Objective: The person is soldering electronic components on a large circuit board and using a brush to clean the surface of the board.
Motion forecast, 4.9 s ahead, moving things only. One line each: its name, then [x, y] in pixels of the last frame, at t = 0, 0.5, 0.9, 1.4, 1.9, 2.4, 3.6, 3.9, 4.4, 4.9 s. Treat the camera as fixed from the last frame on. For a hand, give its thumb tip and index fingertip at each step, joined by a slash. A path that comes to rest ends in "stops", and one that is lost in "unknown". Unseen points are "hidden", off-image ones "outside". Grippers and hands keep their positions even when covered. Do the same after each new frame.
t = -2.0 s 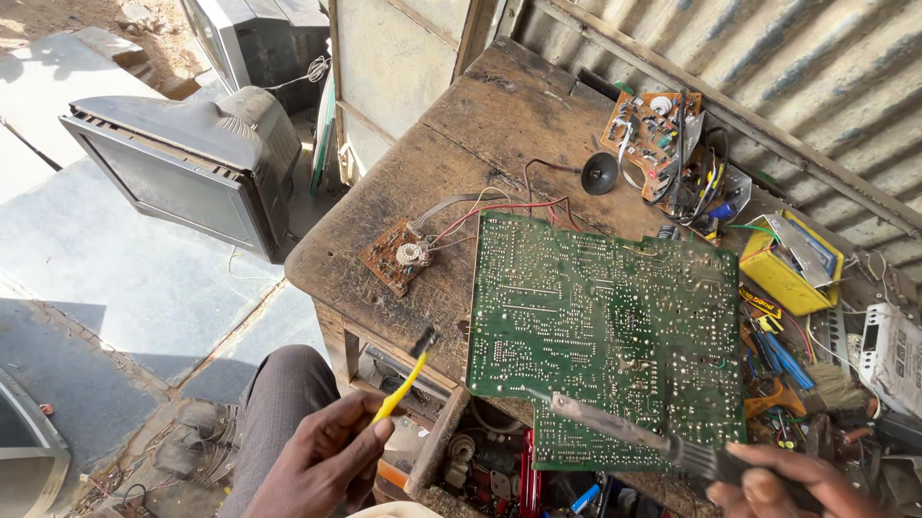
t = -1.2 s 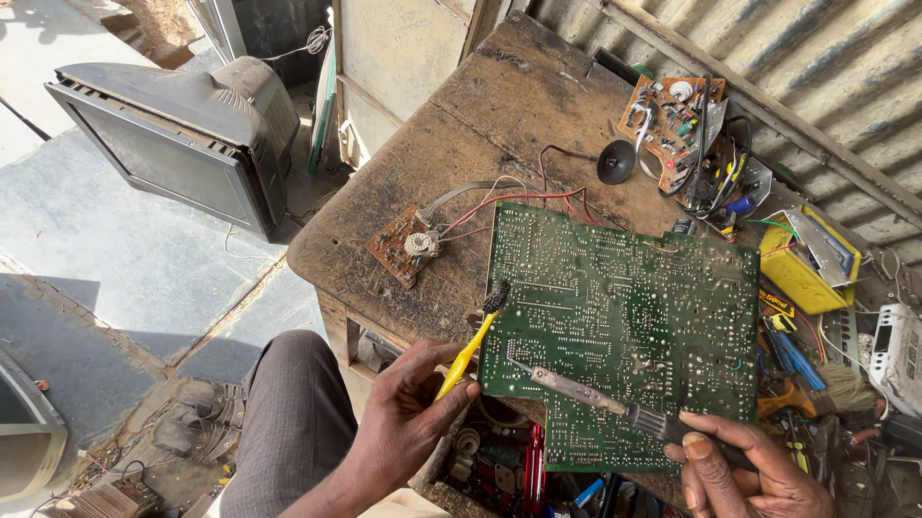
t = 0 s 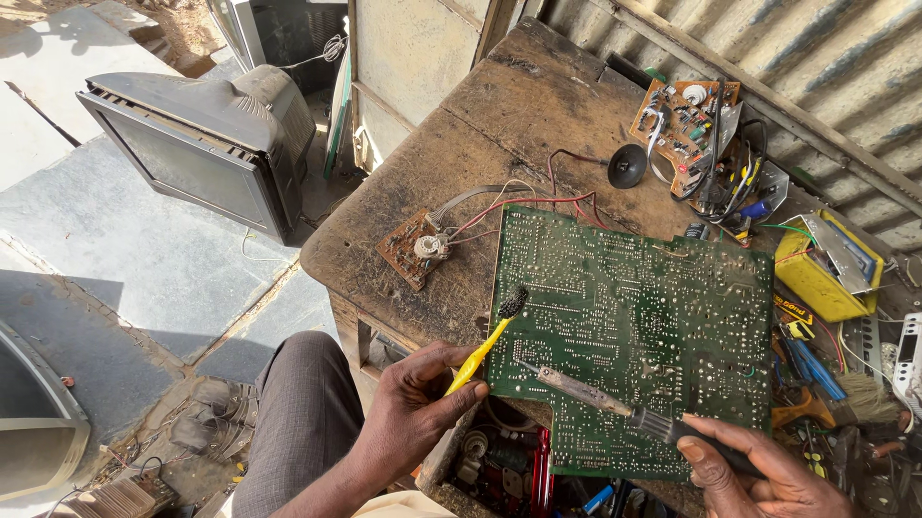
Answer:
yellow toothbrush: [483, 350] [468, 369] [498, 364] [513, 392] [553, 504] [447, 354] [466, 336] [465, 335] [460, 334] [473, 330]
soldering iron: [641, 417] [639, 418] [632, 421] [704, 417] [716, 427] [666, 408] [646, 375] [643, 371] [630, 377] [649, 372]
left hand: [486, 390]/[489, 362] [456, 414]/[462, 353] [452, 433]/[479, 370] [477, 463]/[500, 407] [497, 480]/[524, 442] [446, 407]/[443, 357] [483, 401]/[473, 324] [485, 401]/[472, 326] [483, 394]/[469, 319] [493, 394]/[481, 314]
right hand: [694, 455]/[697, 420] [691, 451]/[695, 421] [683, 454]/[687, 423] [755, 446]/[760, 426] [775, 467]/[766, 449] [731, 445]/[724, 411] [700, 399]/[696, 367] [695, 392]/[698, 359] [680, 408]/[684, 379] [705, 395]/[703, 369]

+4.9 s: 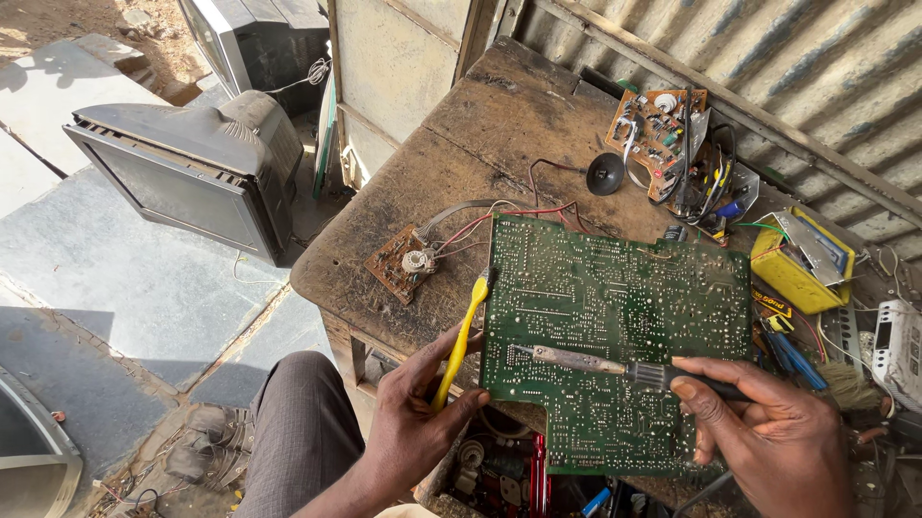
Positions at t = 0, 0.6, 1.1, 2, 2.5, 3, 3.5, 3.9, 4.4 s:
yellow toothbrush: [462, 340] [489, 340] stops
soldering iron: [634, 373] [660, 369] [656, 378] [638, 379] [620, 377] [611, 363] [597, 361] [596, 363] [594, 352]
large green circuit board: [619, 338] [639, 340] [639, 339] [638, 339] [637, 341] [640, 341] stops
left hand: [484, 401]/[469, 323] [507, 400]/[498, 331] stops
right hand: [687, 392]/[684, 368] [715, 386]/[713, 361] [719, 414]/[719, 383] [708, 441]/[677, 396] [702, 454]/[655, 394] [677, 418]/[635, 372] [679, 439]/[616, 373] [672, 443]/[611, 381] [635, 403]/[600, 366]

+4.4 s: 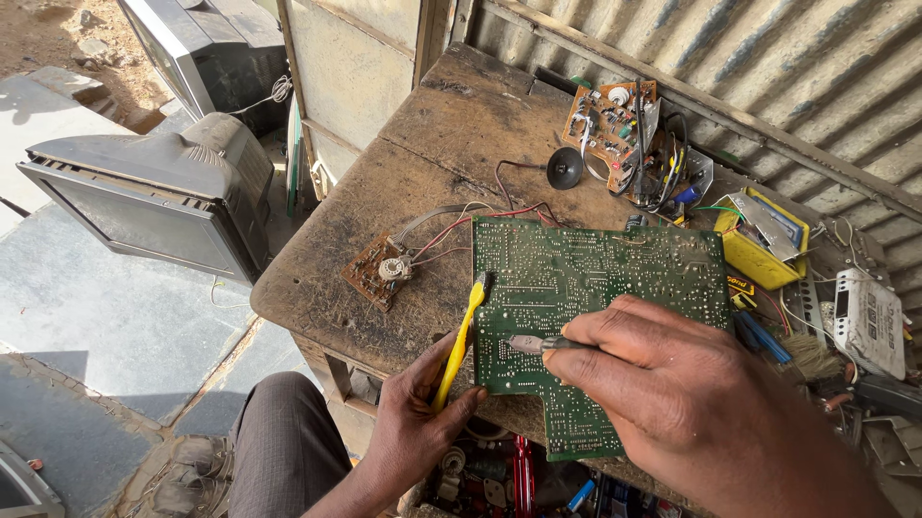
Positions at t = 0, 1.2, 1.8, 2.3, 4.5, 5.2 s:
yellow toothbrush: [461, 341] [479, 343] [492, 348] [489, 348] [461, 310] [427, 263]
soldering iron: [552, 345] [546, 351] [560, 353] [756, 339] hidden hidden
left hand: [482, 396]/[468, 331] [453, 434]/[455, 347] [465, 450]/[467, 362] [453, 427]/[475, 379] [481, 377]/[472, 296] [440, 304]/[421, 257]
right hand: [595, 391]/[558, 358] [611, 397]/[545, 368] [597, 402]/[571, 369] [853, 402]/[872, 386] outside outside

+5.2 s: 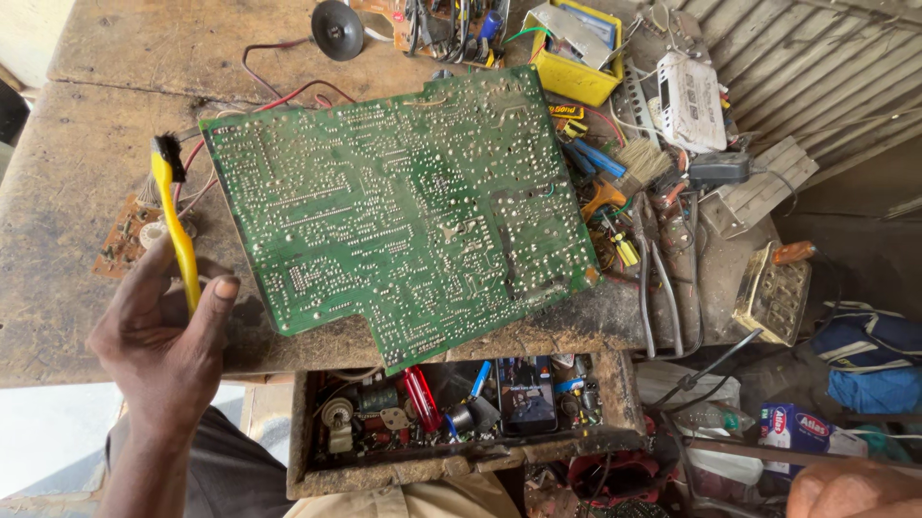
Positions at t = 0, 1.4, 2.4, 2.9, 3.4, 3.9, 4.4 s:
yellow toothbrush: [179, 235] [196, 249] [207, 246] [204, 244] [196, 245] [193, 235] [199, 237]
soldering iron: hidden [674, 306] hidden hidden [764, 115] [533, 197] [477, 209]
left hand: [220, 278]/[172, 228] [231, 301]/[193, 261] [237, 299]/[200, 251] [237, 294]/[199, 249] [226, 291]/[193, 245] [221, 289]/[188, 242] [229, 291]/[198, 242]
right hand: [855, 427]/[856, 409] [702, 323]/[719, 313] outside unknown

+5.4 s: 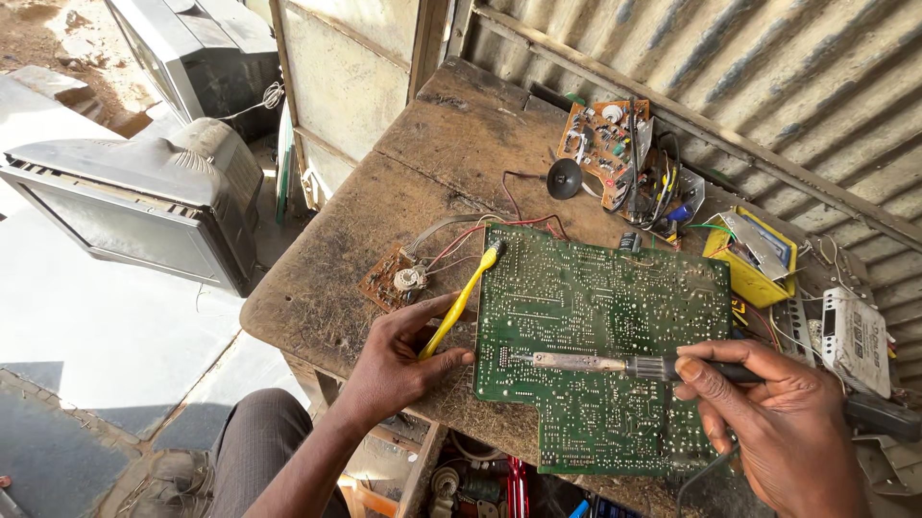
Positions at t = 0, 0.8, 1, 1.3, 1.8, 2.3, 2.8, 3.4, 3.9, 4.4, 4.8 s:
soldering iron: [637, 367] [626, 362] [625, 362] [624, 358] [614, 347] [604, 341] [607, 341] [613, 343] [610, 344] [615, 348] [621, 355]
left hand: [469, 357]/[467, 292] [471, 358]/[469, 298] [472, 359]/[472, 298] [470, 359]/[468, 300] [460, 360]/[459, 305] [451, 351]/[450, 295] [451, 349]/[450, 294] [454, 349]/[452, 295] [464, 351]/[467, 300] [468, 356]/[467, 306] [471, 357]/[471, 304]
right hand: [691, 371]/[682, 353] [679, 367]/[670, 351] [675, 369]/[667, 351] [667, 368]/[663, 348] [654, 352]/[651, 331] [636, 343]/[635, 327] [639, 343]/[638, 325] [646, 349]/[643, 329] [642, 351]/[640, 337] [654, 359]/[644, 338] [660, 363]/[652, 344]

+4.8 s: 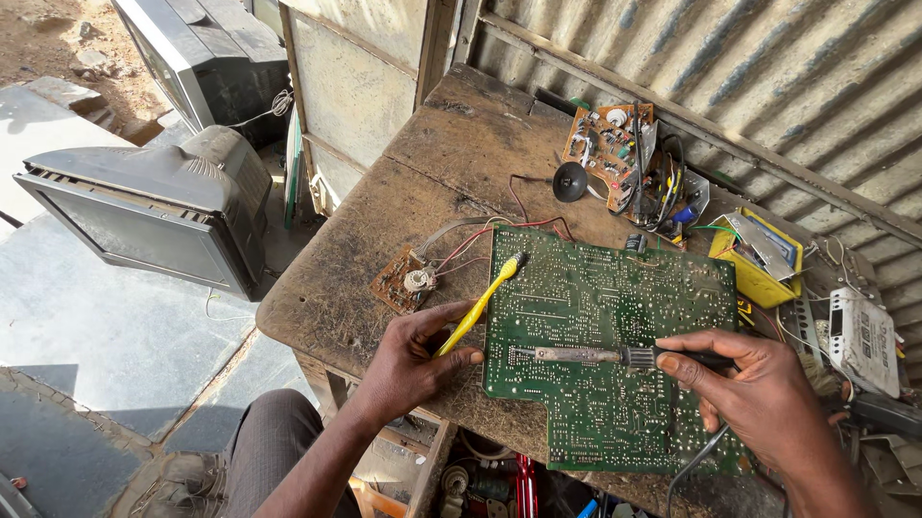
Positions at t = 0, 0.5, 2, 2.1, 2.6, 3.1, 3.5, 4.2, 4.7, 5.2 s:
yellow toothbrush: [478, 307] [484, 310] [502, 350] [502, 355] [458, 322] [462, 286] [468, 291] [470, 297] [469, 303] [472, 308]
soldering iron: [630, 357] [634, 363] [621, 369] [649, 367] [704, 383] [659, 409] [626, 404] [616, 400] [602, 393] [582, 394]
left hand: [481, 359]/[480, 306] [483, 358]/[481, 308] [463, 438]/[479, 365] [462, 437]/[490, 367] [445, 378]/[455, 346] [460, 326]/[454, 287] [468, 337]/[460, 292] [468, 341]/[461, 299] [471, 348]/[462, 299] [478, 361]/[467, 304]
right hand: [668, 365]/[660, 346] [671, 372]/[666, 352] [666, 382]/[662, 361] [699, 382]/[696, 357] [773, 417]/[759, 388] [729, 450]/[721, 410] [681, 439]/[671, 410] [670, 451]/[658, 417] [679, 452]/[634, 404] [666, 476]/[616, 402]

